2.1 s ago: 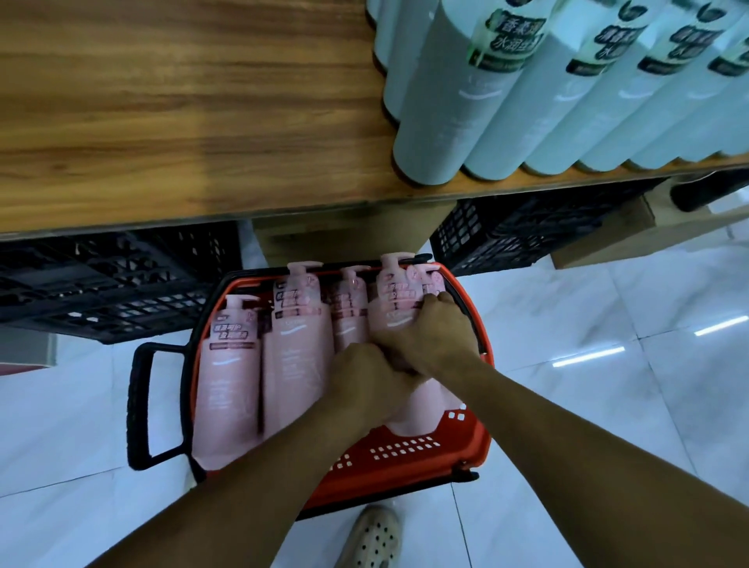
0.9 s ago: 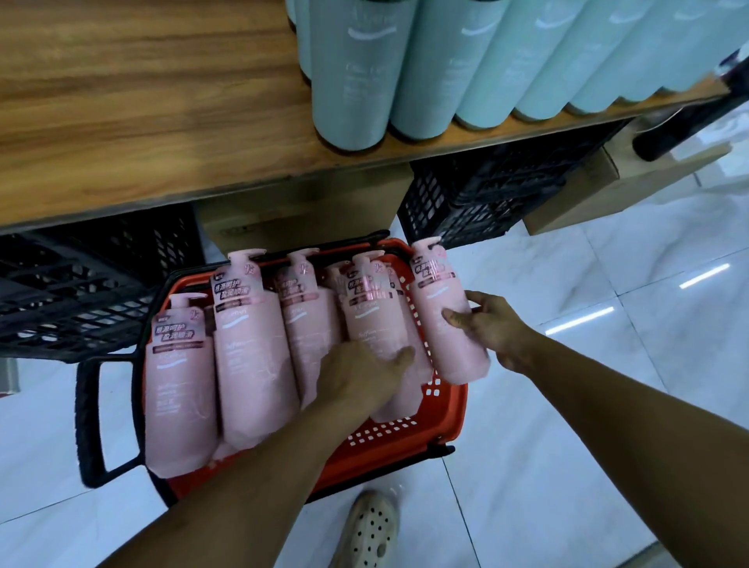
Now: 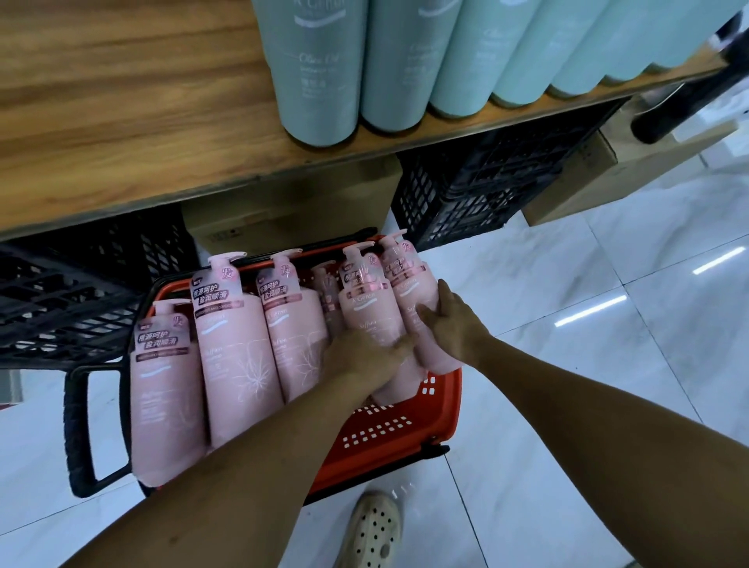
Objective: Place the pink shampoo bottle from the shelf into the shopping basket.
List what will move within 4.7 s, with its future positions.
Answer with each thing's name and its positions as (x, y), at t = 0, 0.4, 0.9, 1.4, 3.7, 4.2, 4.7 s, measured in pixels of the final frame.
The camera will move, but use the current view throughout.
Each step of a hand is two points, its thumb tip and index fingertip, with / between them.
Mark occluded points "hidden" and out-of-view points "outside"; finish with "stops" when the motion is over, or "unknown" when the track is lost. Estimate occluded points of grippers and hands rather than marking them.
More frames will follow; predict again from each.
pink pump shampoo bottle: (379, 328) (380, 327) (400, 335) stops
pink pump shampoo bottle: hidden hidden outside outside hidden hidden (23, 356)
left hand: (419, 329)/(358, 328) (397, 326)/(353, 316) (250, 278)/(264, 277) outside unknown
right hand: (417, 302)/(432, 282) (410, 297)/(436, 279) (312, 277)/(314, 275) outside unknown

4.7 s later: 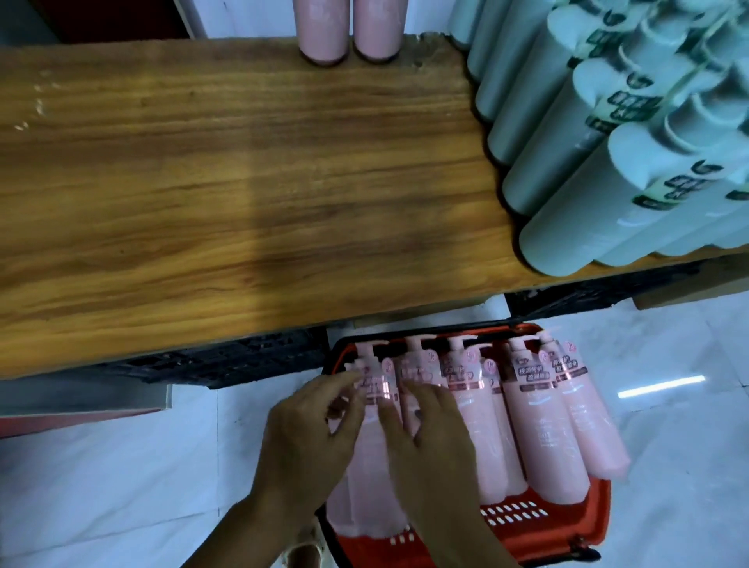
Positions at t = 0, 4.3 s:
left hand: (368, 384)/(372, 362) (525, 382)/(523, 373)
right hand: (384, 394)/(396, 372) (525, 407)/(537, 372)

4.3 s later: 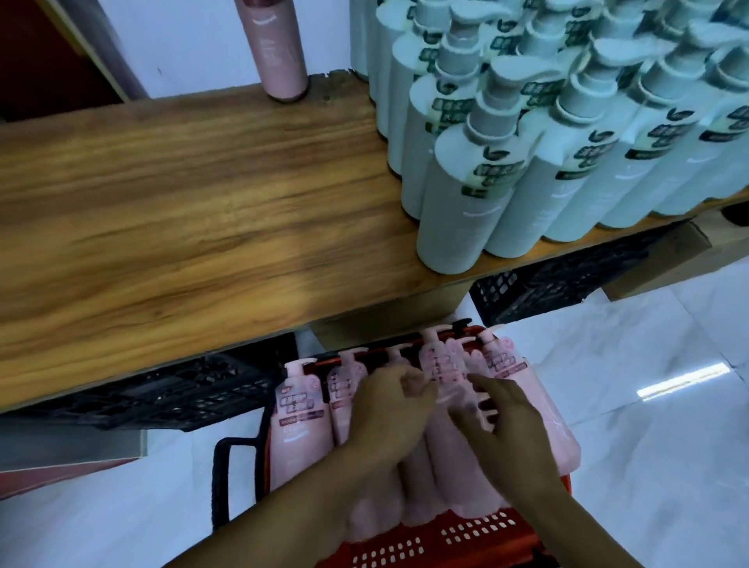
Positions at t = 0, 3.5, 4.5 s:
pink pump shampoo bottle: (274, 42) (395, 427) (407, 425)
left hand: (434, 380)/(434, 372) (407, 472)/(369, 422) (444, 465)/(380, 394)
right hand: (438, 406)/(453, 370) (369, 409)/(410, 379) (505, 391)/(528, 367)

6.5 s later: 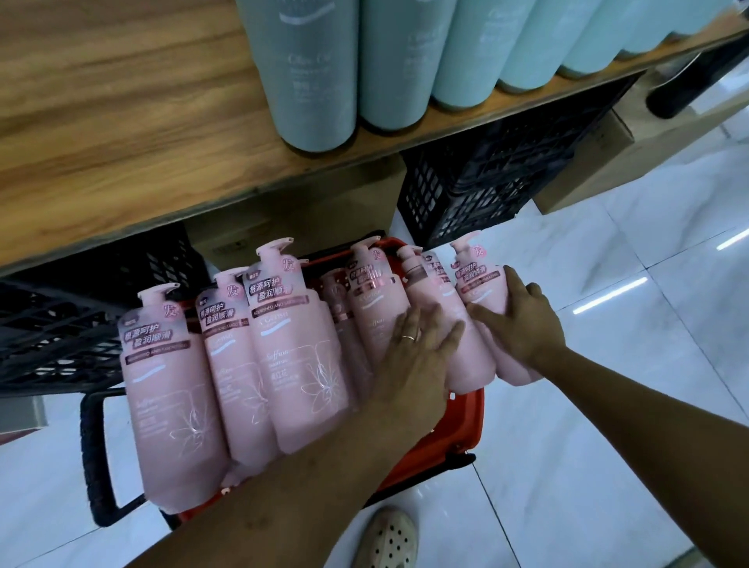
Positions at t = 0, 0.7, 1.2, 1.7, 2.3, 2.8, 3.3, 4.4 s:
pink pump shampoo bottle: (448, 324) (450, 326) (450, 326) (450, 326) (450, 326) (450, 326) (450, 326) (433, 308)
pink pump shampoo bottle: (496, 313) (504, 314) (503, 310) (509, 311) (509, 311) (419, 313) (365, 330) (379, 334)
pink pump shampoo bottle: (172, 404) (172, 404) (172, 404) (172, 404) (172, 404) (172, 404) (172, 404) (182, 392)
pink pump shampoo bottle: (384, 316) (383, 319) (383, 322) (388, 319) (386, 319) (358, 313) stops
left hand: (439, 370)/(447, 311) (432, 353)/(413, 297) (434, 350)/(411, 299) (438, 351)/(414, 303) (438, 353)/(417, 303) (340, 376)/(334, 348) (319, 379)/(286, 332) (226, 373)/(127, 358)
right hand: (468, 306)/(496, 276) (477, 297)/(489, 274) (473, 295)/(484, 274) (481, 291)/(492, 276) (482, 293)/(491, 278) (392, 285)/(402, 260) (327, 309)/(375, 273) (392, 307)/(432, 271)

